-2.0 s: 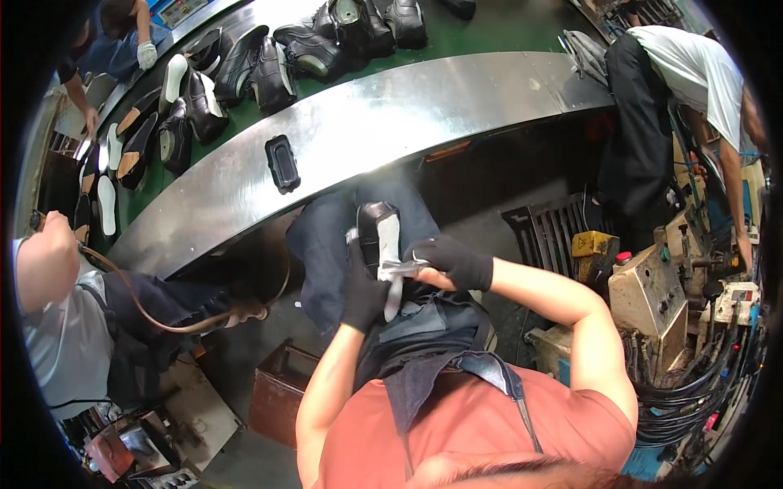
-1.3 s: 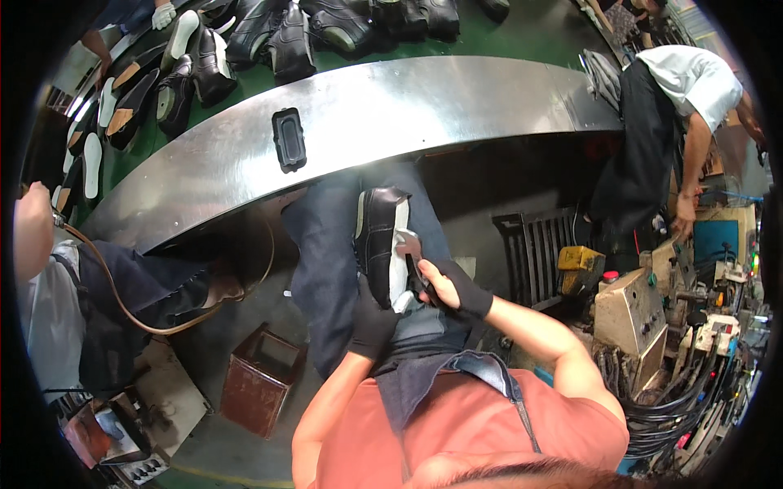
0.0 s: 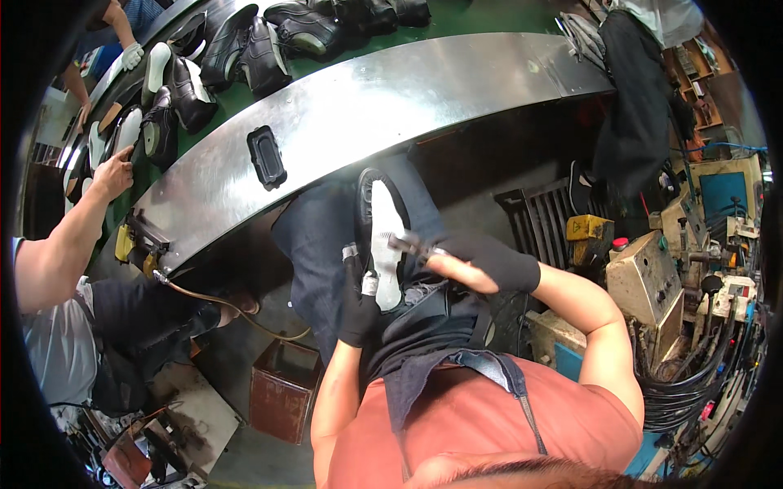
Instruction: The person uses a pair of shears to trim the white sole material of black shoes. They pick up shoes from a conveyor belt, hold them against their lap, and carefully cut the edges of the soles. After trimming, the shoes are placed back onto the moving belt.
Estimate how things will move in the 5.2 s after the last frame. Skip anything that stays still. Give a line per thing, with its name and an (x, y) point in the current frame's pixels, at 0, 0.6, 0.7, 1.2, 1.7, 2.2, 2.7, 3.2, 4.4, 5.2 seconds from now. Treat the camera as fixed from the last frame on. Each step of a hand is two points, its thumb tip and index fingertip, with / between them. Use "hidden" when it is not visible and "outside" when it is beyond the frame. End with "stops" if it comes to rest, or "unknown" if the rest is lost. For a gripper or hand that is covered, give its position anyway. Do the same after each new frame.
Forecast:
metal shears (pincer tool): (414, 246) (401, 273) (401, 262) (398, 268) (397, 253) (410, 261) (398, 251) (399, 276) (400, 271) (419, 242)
black shoe with white sole: (382, 238) (390, 235) (384, 229) (359, 227) (373, 236) (372, 239) (372, 227) (358, 230) (363, 240) (281, 215)
left hand: (383, 280)/(348, 250) (399, 282)/(358, 255) (392, 275)/(354, 248) (369, 249)/(329, 236) (342, 233)/(370, 233) (384, 269)/(347, 246) (395, 281)/(350, 248) (390, 257)/(354, 229) (340, 227)/(358, 222) (293, 212)/(293, 197)
right hand: (434, 262)/(433, 269) (420, 283)/(438, 274) (417, 267)/(434, 256) (418, 277)/(430, 264) (402, 237)/(409, 280) (432, 266)/(448, 261) (414, 255)/(426, 236) (412, 283)/(430, 274) (419, 281)/(438, 271) (423, 245)/(418, 258)

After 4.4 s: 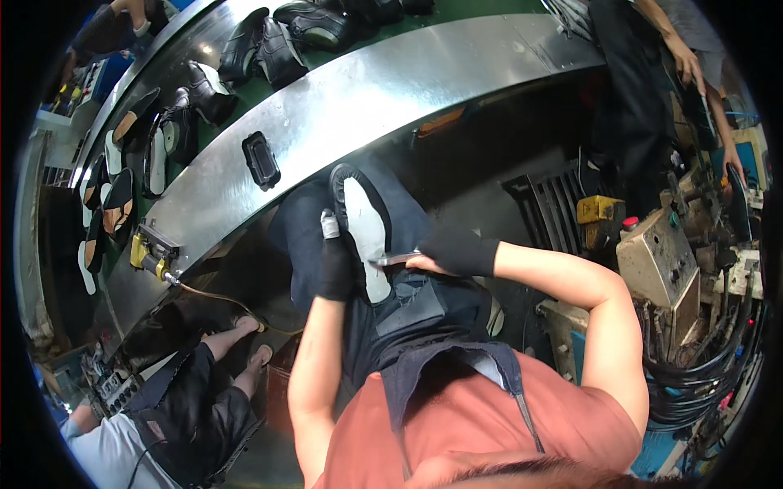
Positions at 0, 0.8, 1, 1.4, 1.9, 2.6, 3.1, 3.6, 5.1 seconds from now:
metal shears (pincer tool): (396, 259) (419, 231) (407, 207) (399, 194) (401, 202) (430, 197) (379, 243) (356, 235) (389, 232)
black shoe with white sole: (362, 232) (281, 210) (162, 168) (134, 143) stops
black shoe with white sole: hidden outside outside outside outside (315, 238) (350, 241) (340, 236) (371, 240)
left hand: (335, 220)/(355, 215) (289, 208)/(291, 195) (151, 147)/(155, 146) (437, 14)/outside (440, 6)/outside (279, 241)/(254, 214) (331, 192)/(339, 181) (302, 204)/(347, 198) (387, 258)/(344, 234)
right hand: (414, 269)/(435, 258) (421, 234)/(419, 247) (411, 211)/(416, 235) (399, 196)/(409, 228) (402, 208)/(408, 241) (433, 206)/(432, 238) (396, 246)/(390, 270) (368, 248)/(376, 270) (400, 236)/(421, 237)

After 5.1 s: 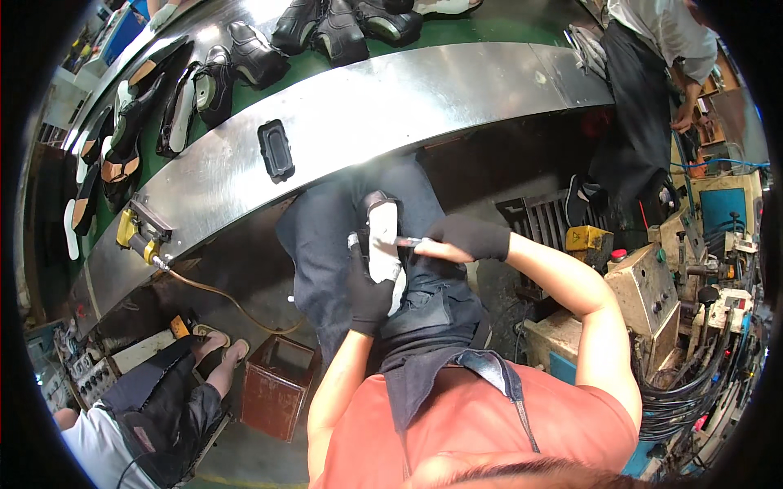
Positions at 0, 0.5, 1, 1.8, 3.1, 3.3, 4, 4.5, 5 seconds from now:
metal shears (pincer tool): (404, 242) (406, 248) (392, 268) (399, 309) (411, 256) (379, 326) (407, 247) (414, 269) (405, 233)
black shoe with white sole: (383, 247) (384, 251) (382, 251) (380, 250) (377, 228) (365, 231) (382, 230) (375, 236) (378, 237)
left hand: (396, 267)/(354, 237) (364, 229)/(358, 216) (383, 285)/(370, 259) (402, 307)/(373, 274) (378, 252)/(344, 234) (376, 253)/(349, 232) (370, 233)/(357, 218) (351, 221)/(381, 221) (400, 260)/(371, 219)
right hand: (416, 247)/(432, 250) (421, 255)/(439, 251) (412, 274)/(422, 277) (418, 330)/(425, 309) (436, 264)/(439, 262) (415, 303)/(420, 287) (427, 258)/(444, 253) (423, 280)/(441, 273) (422, 246)/(433, 254)

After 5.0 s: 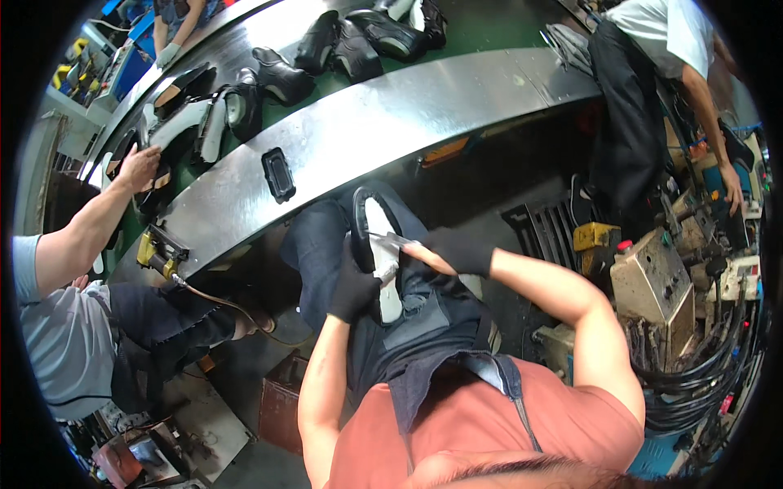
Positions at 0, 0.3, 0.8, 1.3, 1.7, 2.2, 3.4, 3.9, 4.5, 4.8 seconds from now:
metal shears (pincer tool): (394, 241) (424, 258) (409, 215) (416, 222) (420, 225) (422, 221) (372, 257) (380, 255) (366, 252) (367, 261)
black shoe with white sole: (379, 253) (337, 245) (226, 71) (196, 78) stops
glossy black shoe with white sole: (429, 23) (429, 23) (429, 23) (429, 23) (432, 16) (452, 33) (352, 258) stops
left hand: (394, 269)/(365, 233) (328, 233)/(331, 220) (292, 24)/(289, 11) (418, 55)/(419, 33) (452, 39)/(426, 15) (458, 53)/(450, 25) (303, 214)/(337, 215) (305, 228)/(348, 221) (316, 219)/(347, 216) (311, 227)/(350, 219)
right hand: (409, 251)/(424, 259) (431, 266)/(429, 289) (409, 216)/(412, 251) (418, 225)/(412, 234) (422, 228)/(418, 235) (427, 223)/(424, 221) (388, 269)/(372, 288) (391, 259)/(377, 280) (378, 274)/(375, 283) (377, 266)/(374, 297)

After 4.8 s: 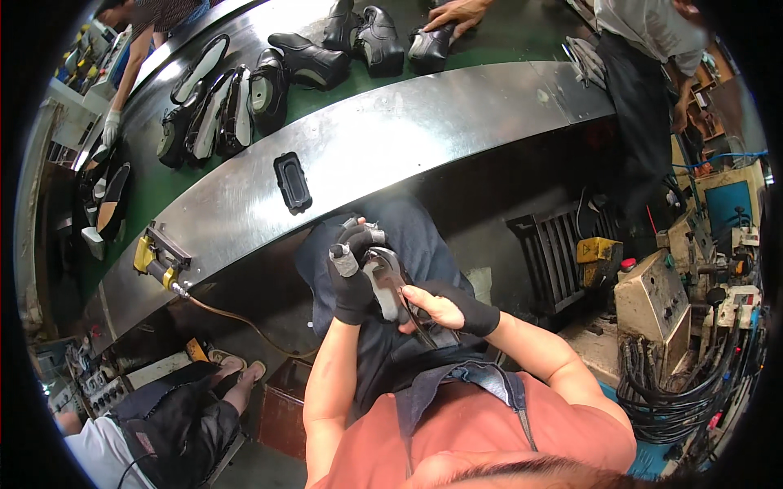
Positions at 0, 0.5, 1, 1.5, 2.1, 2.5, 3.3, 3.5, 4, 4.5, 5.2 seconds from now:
metal shears (pincer tool): (394, 281) (438, 376) (444, 348) (404, 285) (413, 257) (445, 381) (408, 273) (418, 264) (422, 282) (443, 268) (439, 301)
glossy black shoe with white sole: (384, 281) (384, 327) (391, 325) (390, 295) (397, 284) (409, 351) (395, 298) (402, 290) (411, 276) (406, 278) (403, 278)
left hand: (343, 248)/(380, 238) (346, 361)/(361, 290) (339, 299)/(364, 271) (371, 284)/(368, 273) (371, 254)/(357, 238) (366, 332)/(382, 294) (361, 261)/(361, 252) (391, 287)/(374, 271) (416, 296)/(385, 278) (402, 269)/(370, 254) (405, 309)/(390, 302)
right hand: (406, 288)/(400, 317) (438, 374)/(433, 358) (433, 354)/(432, 335) (417, 307)/(418, 319) (420, 262)/(420, 288) (448, 379)/(449, 362) (417, 284)/(418, 308) (430, 266)/(420, 290) (435, 290)/(452, 286) (457, 274)/(486, 265) (454, 311)/(469, 319)

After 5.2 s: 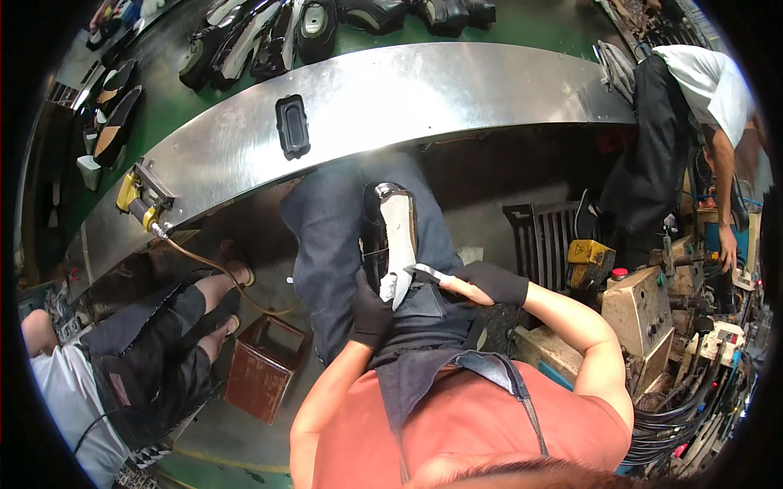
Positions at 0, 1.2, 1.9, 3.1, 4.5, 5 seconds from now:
metal shears (pincer tool): (427, 273) (407, 268) (400, 267) (431, 252) (440, 217) (398, 252)
glossy black shoe with white sole: (393, 242) (402, 230) (372, 229) (270, 194) (187, 67) (187, 67)
black shoe with white sole: (478, 11) (478, 11) (478, 11) (478, 11) (357, 191) (368, 243)
left hand: (389, 277)/(375, 267) (402, 280)/(375, 243) (364, 255)/(358, 241) (260, 201)/(279, 194) (290, 191)/(282, 159) (353, 182)/(364, 185)
right hand: (442, 285)/(456, 297) (428, 274)/(445, 269) (417, 275)/(429, 266) (437, 263)/(428, 282) (447, 227)/(433, 253) (414, 269)/(401, 291)

